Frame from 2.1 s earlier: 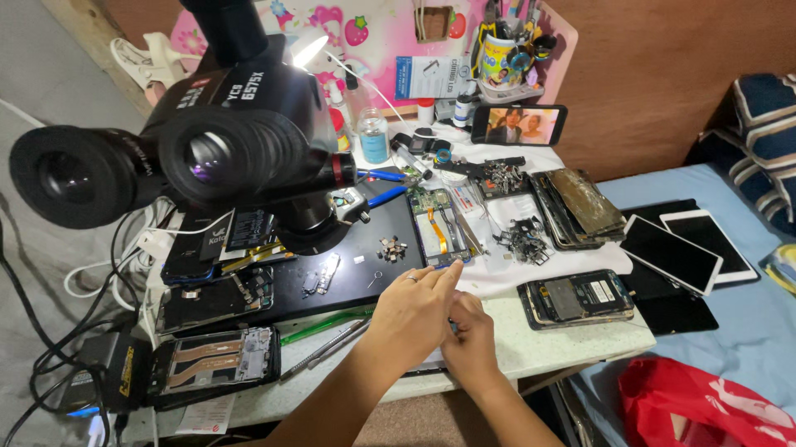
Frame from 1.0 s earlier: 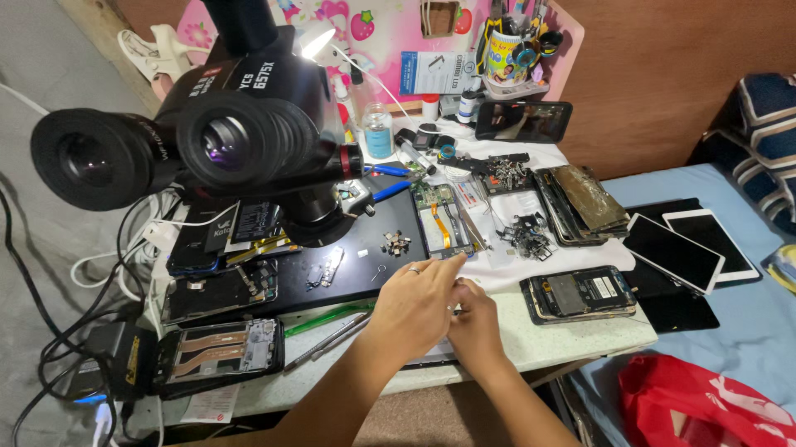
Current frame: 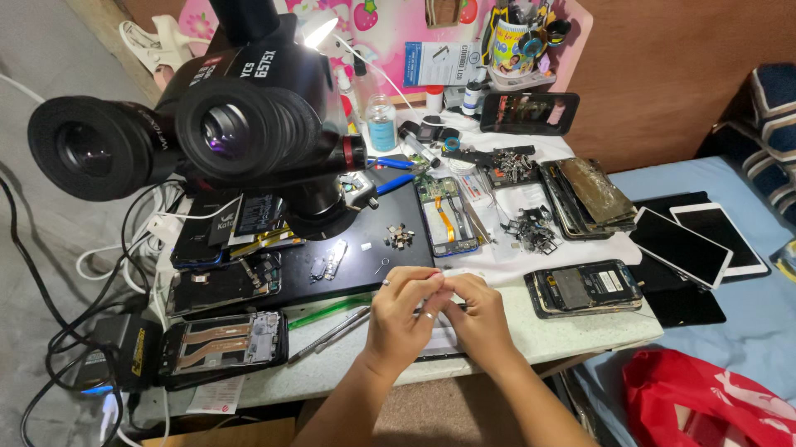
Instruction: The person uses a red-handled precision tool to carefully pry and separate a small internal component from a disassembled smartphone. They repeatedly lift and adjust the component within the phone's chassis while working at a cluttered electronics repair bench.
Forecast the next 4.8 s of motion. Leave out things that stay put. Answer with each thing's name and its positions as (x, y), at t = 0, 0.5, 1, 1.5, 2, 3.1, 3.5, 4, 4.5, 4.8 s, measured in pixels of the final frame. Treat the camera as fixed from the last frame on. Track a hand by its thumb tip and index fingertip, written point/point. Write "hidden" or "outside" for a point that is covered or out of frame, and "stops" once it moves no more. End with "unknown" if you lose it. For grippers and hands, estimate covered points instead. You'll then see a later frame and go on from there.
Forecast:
red-capped precision screwdriver: (444, 298) (440, 292) (436, 286) (437, 296) (418, 291) (417, 293) (441, 287) (452, 290) hidden hidden
left hand: (445, 291)/(438, 281) (436, 287)/(434, 278) (430, 285)/(431, 275) (434, 289)/(430, 274) (426, 288)/(410, 276) (415, 285)/(400, 275) (446, 283)/(434, 273) (454, 283)/(445, 274) (454, 297)/(462, 282) (464, 291)/(468, 273)
right hand: (432, 301)/(434, 283) (433, 304)/(435, 286) (424, 302)/(429, 270) (446, 310)/(441, 294) (433, 313)/(439, 310) (470, 309)/(468, 298) (470, 316)/(467, 301) (470, 315)/(467, 300) (469, 315)/(468, 300) (459, 302)/(468, 285)

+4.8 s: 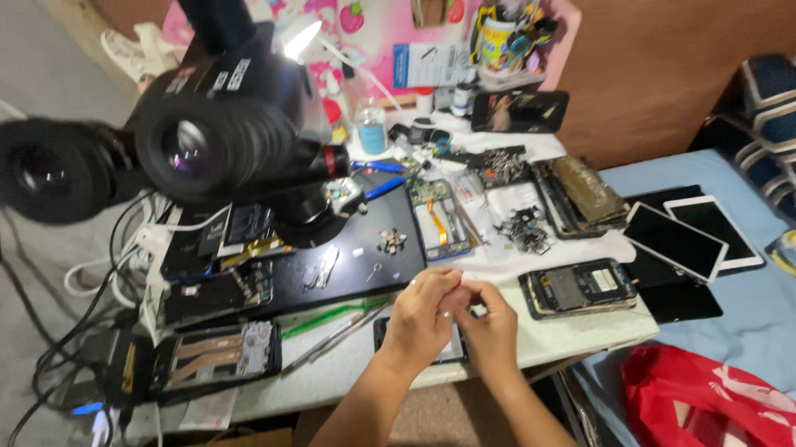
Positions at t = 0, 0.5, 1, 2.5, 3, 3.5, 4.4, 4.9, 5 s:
red-capped precision screwdriver: hidden hidden hidden hidden (444, 294) (448, 287) (427, 281) (407, 284) (405, 287)
left hand: (451, 294)/(454, 276) (453, 289)/(451, 280) (459, 289)/(460, 273) (458, 292)/(459, 275) (454, 294)/(448, 276) (457, 288)/(450, 275) (430, 271)/(408, 263) (401, 276)/(372, 264) (397, 277)/(370, 267)
right hand: (449, 304)/(457, 287) (450, 303)/(450, 289) (451, 303)/(458, 285) (451, 306)/(461, 283) (454, 308)/(456, 293) (504, 293)/(500, 279) (491, 292)/(489, 285) (459, 319)/(456, 305) (459, 319)/(455, 306)

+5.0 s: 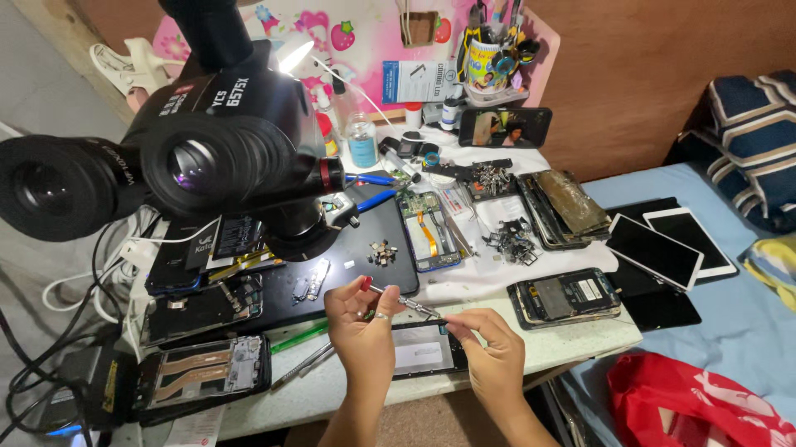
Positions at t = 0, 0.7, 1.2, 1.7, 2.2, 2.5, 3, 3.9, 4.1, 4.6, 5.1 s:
red-capped precision screwdriver: (400, 299) (416, 305) (443, 301) (453, 303) (464, 307) (458, 306) (467, 310) (457, 301) (442, 299) (447, 302) (466, 307)
left hand: (392, 290)/(365, 280) (418, 303)/(392, 291) (444, 298)/(426, 285) (452, 298)/(440, 285) (458, 306)/(464, 289) (456, 301)/(454, 286) (454, 315)/(471, 290) (455, 297)/(448, 282) (438, 290)/(418, 281) (447, 295)/(428, 283) (458, 310)/(464, 290)
right hand: (453, 331)/(449, 318) (454, 329)/(456, 317) (477, 321)/(480, 304) (466, 331)/(470, 303) stops

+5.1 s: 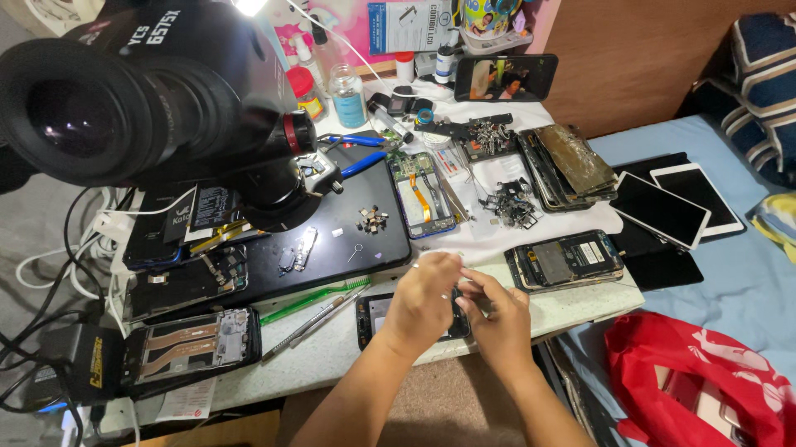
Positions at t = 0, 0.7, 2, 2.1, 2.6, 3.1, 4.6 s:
red-capped precision screwdriver: (458, 276) (438, 271) (460, 276) (452, 274) (468, 277) (426, 268) (443, 258)
left hand: (449, 278)/(455, 258) (436, 255)/(417, 247) (452, 274)/(458, 257) (446, 270)/(446, 249) (460, 280)/(472, 258) (423, 258)/(400, 248) (444, 260)/(424, 244)

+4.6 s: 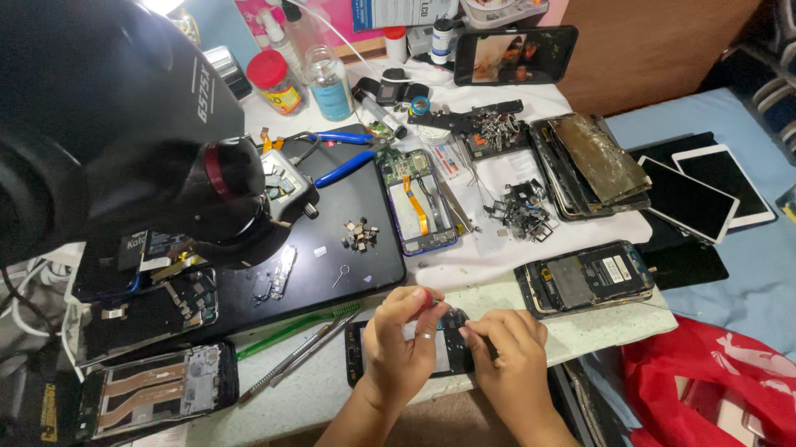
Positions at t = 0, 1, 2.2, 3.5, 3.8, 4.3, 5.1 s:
red-capped precision screwdriver: (442, 308) (486, 345) (352, 357) (386, 343) (385, 339) stops
left hand: (443, 306)/(418, 294) (473, 340)/(491, 313) (376, 339)/(352, 332) (384, 349)/(380, 332) (368, 353)/(377, 324) (381, 337)/(378, 316) (390, 339)/(375, 325)
right hand: (464, 333)/(471, 327) (469, 340)/(478, 335) (463, 342)/(462, 335) (402, 361)/(407, 324) (381, 348)/(389, 329) (386, 346)/(389, 334) (387, 342)/(391, 319)

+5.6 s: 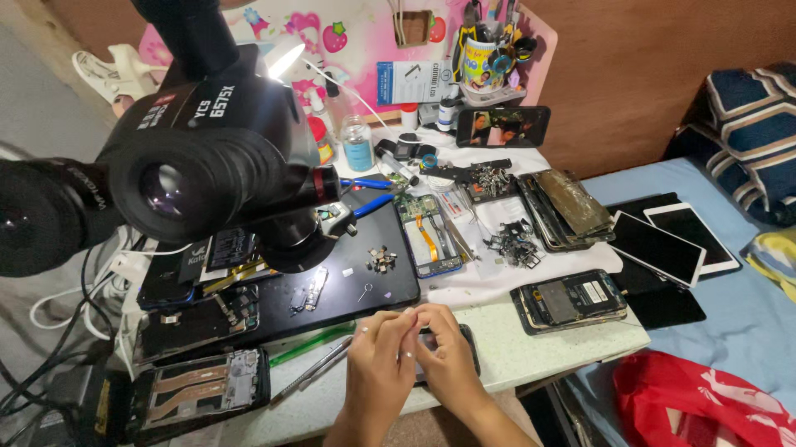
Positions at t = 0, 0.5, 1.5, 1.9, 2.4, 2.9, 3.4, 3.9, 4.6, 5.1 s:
red-capped precision screwdriver: (409, 329) (402, 323) (398, 325) (402, 323) (401, 321) (392, 323) (393, 326) (356, 330) (355, 335) (348, 366)
left hand: (413, 325)/(410, 314) (407, 330)/(399, 311) (402, 331)/(395, 318) (406, 325)/(386, 311) (401, 318)/(386, 313) (403, 324)/(384, 312) (400, 320)/(391, 311) (355, 323)/(334, 316) (357, 330)/(333, 323) (342, 371)/(323, 358)
right hand: (406, 336)/(409, 322) (407, 338)/(405, 325) (433, 324)/(423, 305) (427, 332)/(424, 316) (424, 334)/(415, 325) (423, 332)/(413, 325) (412, 348)/(412, 335) (400, 356)/(404, 343) (390, 356)/(388, 337) (412, 384)/(407, 355)

